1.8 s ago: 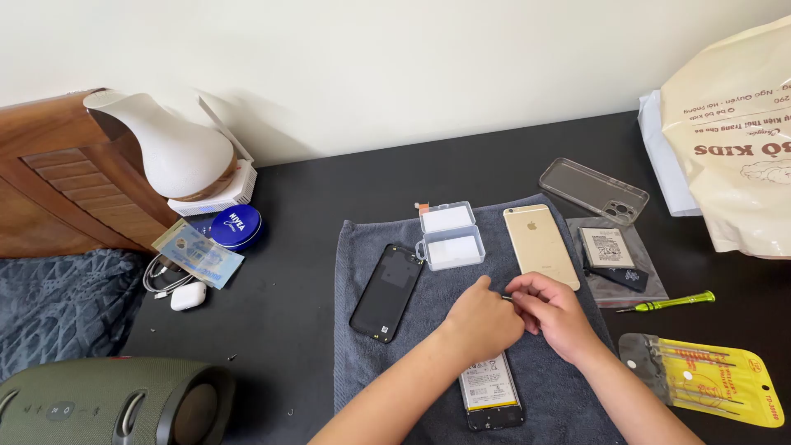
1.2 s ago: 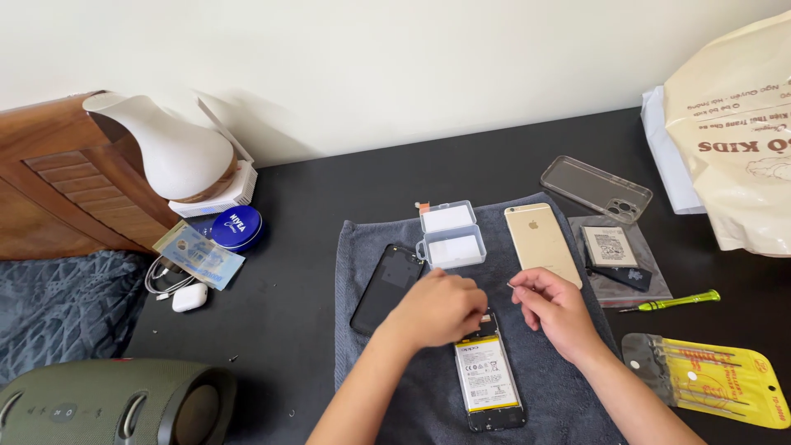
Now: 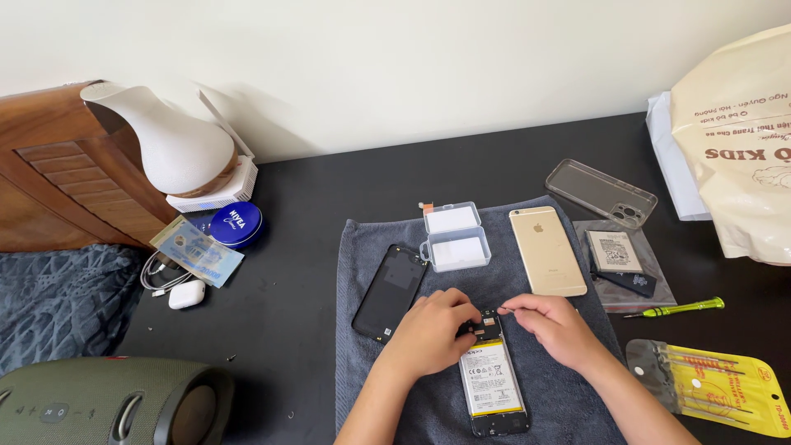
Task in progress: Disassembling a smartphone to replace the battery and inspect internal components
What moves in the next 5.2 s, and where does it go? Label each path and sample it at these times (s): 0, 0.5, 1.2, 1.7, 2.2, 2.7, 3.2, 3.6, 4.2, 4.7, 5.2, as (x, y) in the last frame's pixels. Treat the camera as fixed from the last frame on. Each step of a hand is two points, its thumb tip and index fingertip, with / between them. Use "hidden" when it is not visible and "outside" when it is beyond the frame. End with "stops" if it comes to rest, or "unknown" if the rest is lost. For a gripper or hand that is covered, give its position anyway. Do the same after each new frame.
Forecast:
thin metal tweezers: (513, 309) (522, 310) (518, 305) (499, 302) (486, 299) (475, 305) (473, 308) (476, 307) (477, 303) (523, 296) (518, 303)
left hand: (470, 335)/(478, 324) (483, 355)/(481, 308) (460, 341)/(458, 318) (460, 340)/(457, 318) (456, 341)/(456, 311) (456, 342)/(456, 312) (456, 342)/(456, 312) (455, 343)/(455, 311) (457, 342)/(456, 311) (468, 346)/(463, 311) (475, 336)/(476, 341)
right hand: (517, 313)/(498, 315) (517, 316)/(510, 316) (504, 308)/(494, 311) (497, 311)/(501, 316) (499, 306)/(511, 304) (498, 309)/(496, 312) (493, 310)/(489, 312) (495, 310)/(493, 311) (497, 312)/(503, 312) (510, 308)/(512, 326) (506, 329)/(537, 323)

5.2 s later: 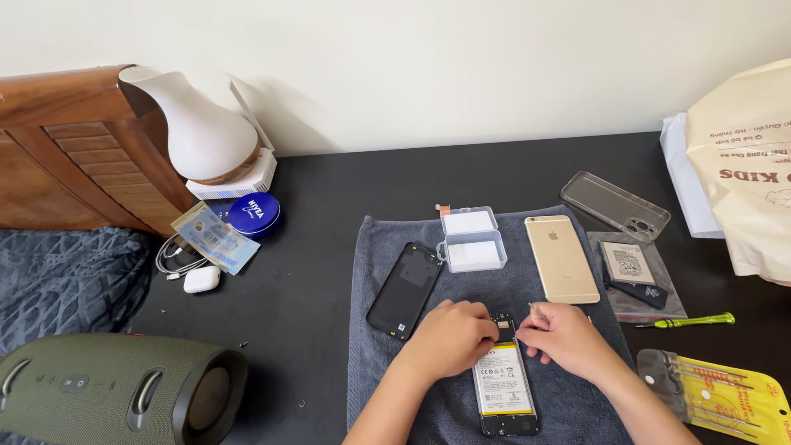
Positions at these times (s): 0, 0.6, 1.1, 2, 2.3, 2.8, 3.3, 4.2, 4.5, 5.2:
left hand: (490, 340)/(490, 344) (506, 347)/(499, 356) (516, 341)/(512, 345) (501, 337)/(492, 332) (475, 270)/(469, 269) (470, 244)/(467, 248) (474, 299)/(481, 298) (505, 354)/(498, 315) (479, 346)/(477, 313) (470, 342)/(471, 316)
right hand: (518, 336)/(550, 331) (519, 330)/(543, 338) (521, 331)/(552, 338) (520, 328)/(543, 340) (518, 328)/(542, 337) (518, 328)/(546, 335) (518, 315)/(538, 337) (527, 308)/(523, 330) (519, 320)/(549, 333) (540, 320)/(529, 321)

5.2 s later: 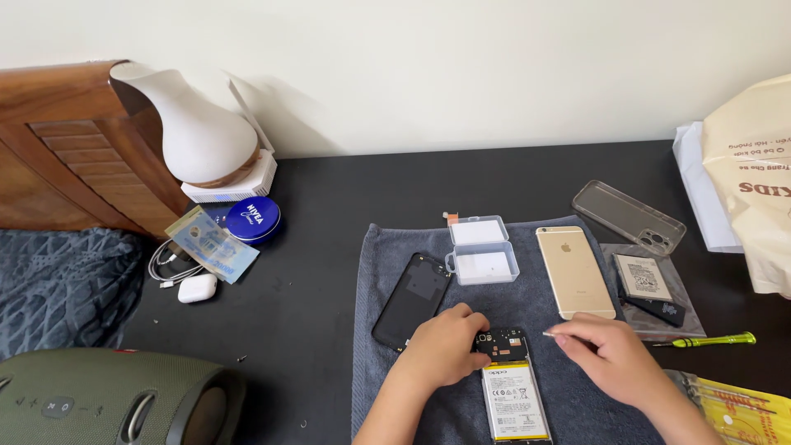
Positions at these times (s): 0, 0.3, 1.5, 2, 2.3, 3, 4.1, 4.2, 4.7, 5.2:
thin metal tweezers: (559, 335) (548, 344) (537, 293) (546, 315) (556, 326) (566, 350) (524, 342) (520, 340) (520, 347) (559, 322)
left hand: (485, 360)/(484, 332) (465, 356)/(483, 337) (471, 354)/(478, 335) (500, 348)/(492, 328) (510, 366)/(505, 329) (501, 356)/(498, 336) stops
right hand: (558, 337)/(545, 337) (546, 350)/(533, 350) (552, 302)/(544, 302) (550, 318)/(540, 317) (547, 327)/(539, 329) (556, 356)/(551, 364) (533, 351)/(529, 346) (535, 342)/(537, 348) (532, 354)/(532, 354) (559, 324)/(544, 331)

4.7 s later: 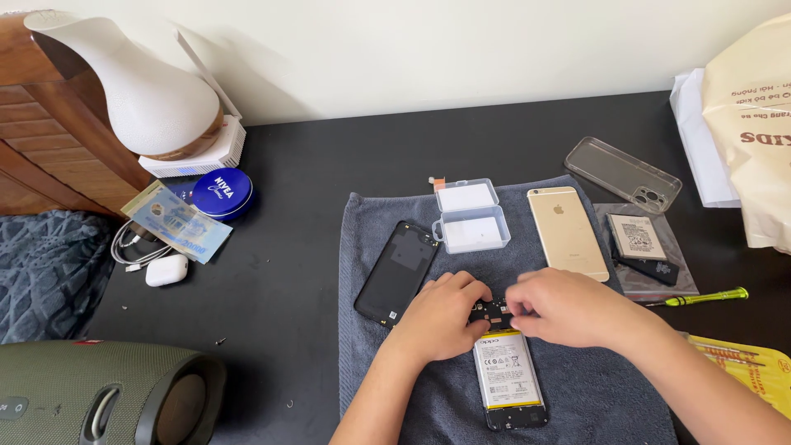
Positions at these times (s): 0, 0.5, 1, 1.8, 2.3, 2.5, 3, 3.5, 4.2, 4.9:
thin metal tweezers: (510, 314) (550, 287) (540, 285) (537, 291) (545, 313) (539, 313) (540, 312) (523, 325) (506, 318) (497, 203)
left hand: (485, 325)/(486, 303) (490, 324)/(489, 304) (492, 318)/(500, 315) (492, 329)/(506, 307) (495, 334)/(497, 310) (494, 332)/(496, 309) (496, 326)/(488, 309) (488, 328)/(481, 318) stops
right hand: (523, 321)/(523, 321) (550, 289)/(535, 296) (537, 289)/(538, 308) (532, 295)/(544, 314) (528, 321)/(534, 327) (527, 324)/(526, 326) (527, 321)/(524, 324) (524, 330)/(511, 329) (534, 333)/(522, 326) (503, 217)/(499, 214)

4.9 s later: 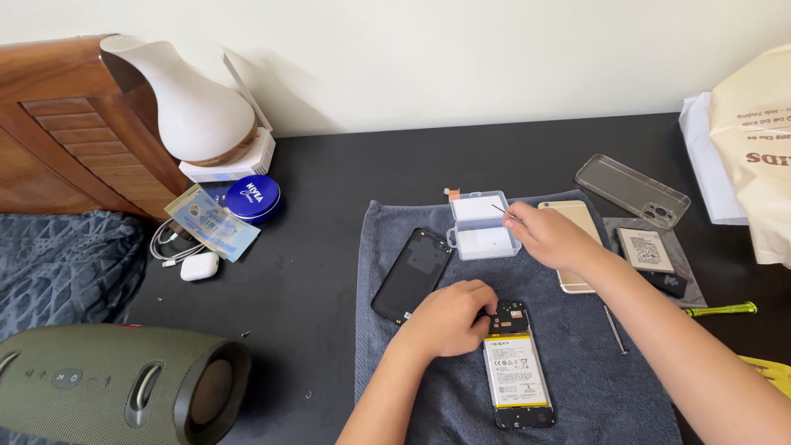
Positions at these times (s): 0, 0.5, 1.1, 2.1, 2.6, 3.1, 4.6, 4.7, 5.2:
thin metal tweezers: (507, 213) (516, 250) (528, 297) (513, 294) (506, 293) (506, 295) (537, 246) (540, 264) (525, 305)
left hand: (487, 321)/(488, 317) (491, 331)/(488, 308) (474, 330)/(477, 307) (474, 330)/(476, 308) (477, 328)/(477, 308) (477, 324)/(477, 310) stops
right hand: (512, 226)/(508, 223) (537, 284)/(528, 299) (528, 307)/(530, 313) (512, 303)/(523, 310) (512, 299)/(529, 308) (510, 299)/(525, 302) (540, 245)/(541, 264) (546, 270)/(538, 269) (518, 306)/(512, 310)

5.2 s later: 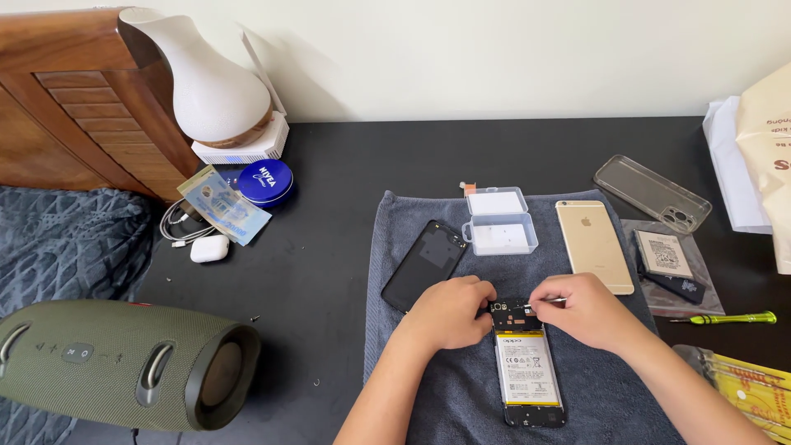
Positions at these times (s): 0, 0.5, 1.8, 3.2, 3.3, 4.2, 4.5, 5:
thin metal tweezers: (541, 303) (541, 301) hidden (507, 303) (506, 301) (509, 292) (519, 292) (530, 292)
right hand: (534, 304)/(528, 308) (526, 305)/(529, 311) (509, 294)/(531, 307) (512, 310)/(515, 305) (517, 301)/(519, 305) (518, 294)/(510, 294) (520, 296)/(510, 292) (525, 294)/(515, 294)

